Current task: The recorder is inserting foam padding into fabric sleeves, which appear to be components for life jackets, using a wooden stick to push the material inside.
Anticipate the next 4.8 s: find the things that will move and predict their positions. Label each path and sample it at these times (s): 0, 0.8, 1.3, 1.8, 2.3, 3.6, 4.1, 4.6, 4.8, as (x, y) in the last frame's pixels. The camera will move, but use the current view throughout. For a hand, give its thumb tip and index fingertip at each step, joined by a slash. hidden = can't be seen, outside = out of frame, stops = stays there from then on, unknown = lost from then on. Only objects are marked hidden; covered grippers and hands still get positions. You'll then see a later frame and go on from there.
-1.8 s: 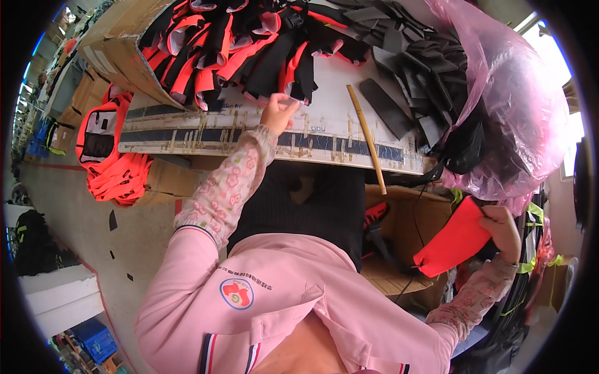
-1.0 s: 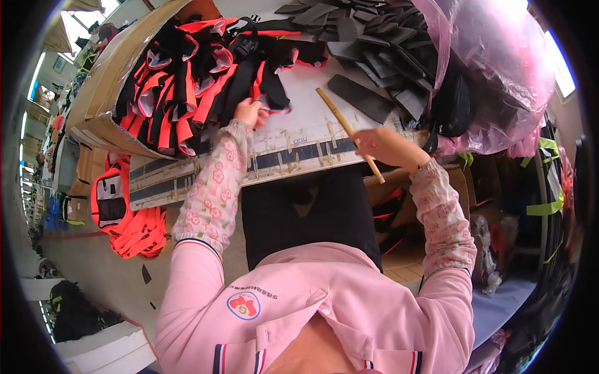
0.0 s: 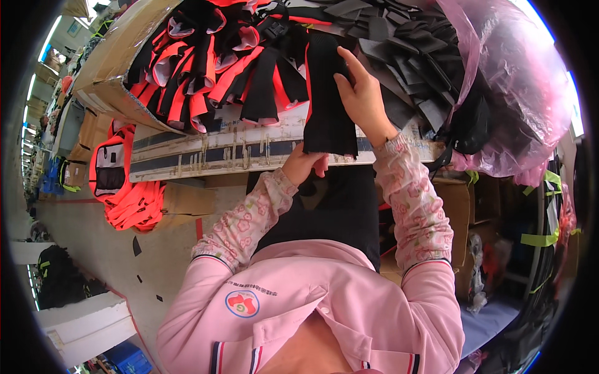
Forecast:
wooden stick: (364, 131) (364, 131) (364, 131) (364, 131) (364, 131) (364, 131) (363, 125) (368, 159) (351, 223)
black and orange sleeve with zip pocket: (328, 98) (320, 140) (325, 135) (324, 136) (323, 132) (319, 135) (327, 136) stops
left hand: (321, 149)/(324, 155) (318, 172)/(325, 176) (316, 170)/(323, 169) (320, 169)/(326, 171) (326, 170)/(330, 171) (326, 179)/(332, 177) (332, 169)/(339, 168) stops
right hand: (339, 77)/(341, 49) (311, 133)/(322, 111) (323, 179)/(318, 140) (336, 171)/(319, 147) (323, 161)/(306, 136) (286, 145)/(297, 114) (386, 165)/(397, 155) (389, 218)/(385, 223) (387, 254)/(388, 261)

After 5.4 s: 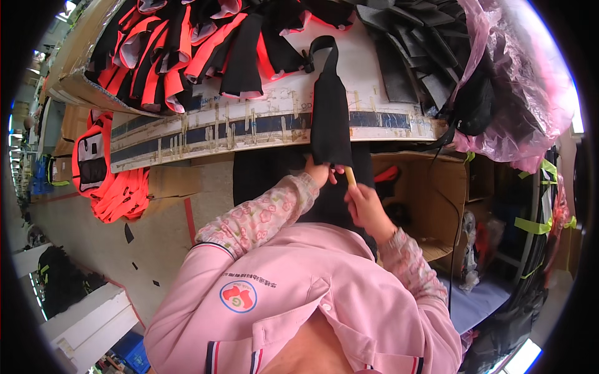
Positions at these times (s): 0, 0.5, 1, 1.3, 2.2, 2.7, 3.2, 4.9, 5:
wooden stick: (350, 176) (347, 180) (343, 164) (351, 170) (348, 176) (371, 71) stops
black and orange sleeve with zip pocket: (330, 120) (322, 115) (335, 113) (335, 113) (323, 96) (323, 108) (327, 103) (342, 101) (350, 108)
left hand: (332, 152)/(338, 156) (331, 150)/(339, 159) (337, 149)/(343, 157) (337, 149)/(345, 153) (328, 137)/(336, 143) (327, 144)/(332, 151) (331, 142)/(338, 143) (349, 154)/(348, 142) (353, 157)/(353, 149)
right hand: (351, 186)/(348, 201) (355, 200)/(353, 215) (342, 175)/(338, 187) (349, 184)/(344, 198) (370, 211)/(372, 221) (404, 114)/(409, 99) (411, 101)/(407, 79) (342, 160)/(346, 163) (335, 152)/(339, 152)

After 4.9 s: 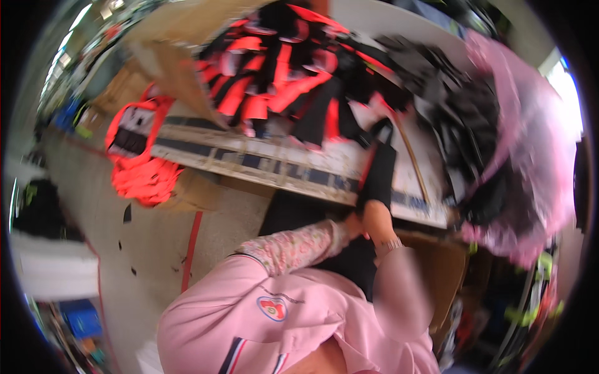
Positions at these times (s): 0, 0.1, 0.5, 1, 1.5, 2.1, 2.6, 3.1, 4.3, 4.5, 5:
black and orange sleeve with zip pocket: (378, 178) (381, 185) (385, 179) (381, 174) (376, 179) (381, 184) (374, 185) (366, 198) (372, 207) (376, 217) (368, 189)
left hand: (372, 224)/(374, 214) (371, 228)/(372, 222) (375, 225)/(374, 220) (370, 218)/(372, 226) (370, 209)/(368, 221) (360, 197)/(361, 215) (355, 218)/(354, 225) (356, 223)/(353, 229) (382, 199)/(393, 177) (380, 210)/(394, 188) (374, 165)/(376, 159)
right hand: (363, 229)/(365, 232) (361, 219)/(364, 220) (363, 211)/(362, 214) (364, 213)/(366, 219) (376, 210)/(375, 192) (362, 221)/(363, 202) (350, 204)/(368, 181) (354, 174)/(375, 154) (375, 237)/(373, 230) (424, 201)/(427, 193) (426, 200)/(425, 198)

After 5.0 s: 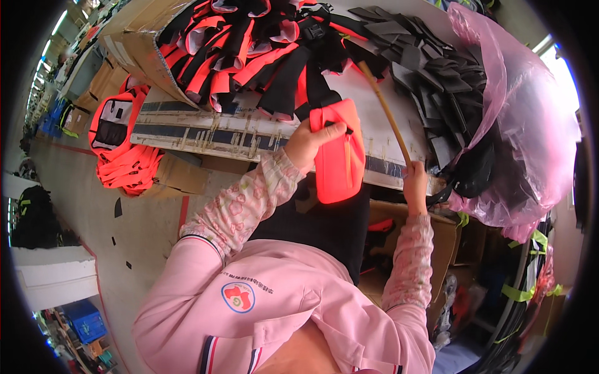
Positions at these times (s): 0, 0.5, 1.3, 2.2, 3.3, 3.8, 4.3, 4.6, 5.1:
wooden stick: (387, 114) (379, 163) (379, 196) (373, 174) (422, 129) (402, 138) stops
black and orange sleeve with zip pocket: (338, 151) (325, 113) (347, 138) (321, 103) (340, 132) hidden hidden hidden hidden
black and orange sleeve with strap: (367, 59) (367, 59) (367, 59) (367, 59) (367, 59) (367, 59) (367, 59) (364, 60) (356, 79)
left hand: (342, 124)/(346, 119) (300, 64)/(309, 66) (339, 97)/(342, 93) (285, 71)/(298, 57) (305, 98)/(318, 81) (344, 276)/(358, 275) (318, 339)/(340, 347) (302, 305)/(306, 307) (326, 148)/(327, 149)
right hand: (410, 168)/(410, 166) (412, 221)/(405, 227) (386, 209)/(386, 213) (387, 203)/(383, 207) (433, 183)/(428, 189) (426, 172)/(427, 177) (370, 99)/(372, 91) (363, 73)/(367, 70) (348, 135)/(356, 115)

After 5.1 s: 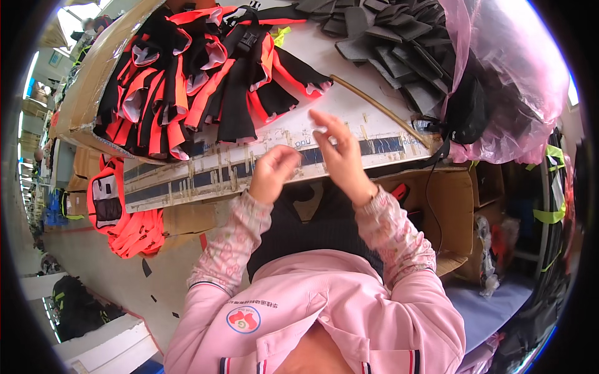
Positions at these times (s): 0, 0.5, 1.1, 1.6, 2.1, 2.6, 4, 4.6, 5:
black and orange sleeve with strap: (301, 75) (300, 70) (322, 148) (316, 154) (312, 154) (311, 153) (315, 150) (309, 153) (312, 155)
left hand: (298, 160)/(301, 160) (290, 162)/(292, 163) (325, 181)/(328, 176) (315, 186)/(319, 182) (307, 183)/(319, 183) (316, 184)/(318, 182) (318, 178)/(326, 178) (326, 183)/(333, 180) (324, 179)/(332, 175)
right hand: (317, 137)/(317, 113) (325, 66)/(319, 58) (343, 178)/(336, 169) (341, 181)/(327, 154) (334, 181)/(323, 156) (330, 180)/(319, 157) (329, 176)/(321, 163) (286, 165)/(297, 125) (294, 161)/(298, 125)

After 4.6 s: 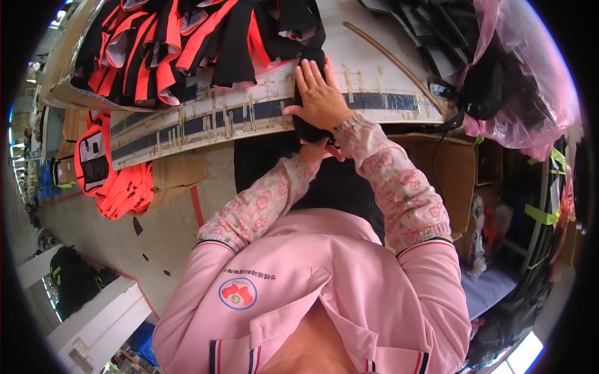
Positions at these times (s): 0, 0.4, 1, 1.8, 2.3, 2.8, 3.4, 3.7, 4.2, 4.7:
wooden stick: (397, 64) (397, 64) (389, 54) (386, 175) (367, 174) (338, 151) (336, 153) (346, 171) (348, 151) (355, 162)
black and orange sleeve with strap: (314, 98) (317, 99) (326, 96) (329, 96) (332, 97) (328, 97) (332, 98) (336, 94) (343, 96) (343, 88)
left hand: (329, 133)/(337, 130) (327, 128)/(336, 125) (329, 128)/(339, 126) (334, 128)/(343, 127) (337, 129)/(350, 133) (339, 134)/(347, 145) (339, 133)/(343, 148) (342, 130)/(345, 139) (339, 127)/(346, 137) (342, 126)/(348, 125)
right hand: (286, 110)/(301, 68) (295, 106)/(302, 68) (407, 90)/(406, 78) (426, 207)/(426, 215) (385, 203)/(381, 218) (341, 153)/(339, 169) (337, 159)/(335, 175) (352, 205)/(348, 221) (345, 159)/(340, 170) (352, 181)/(345, 192)

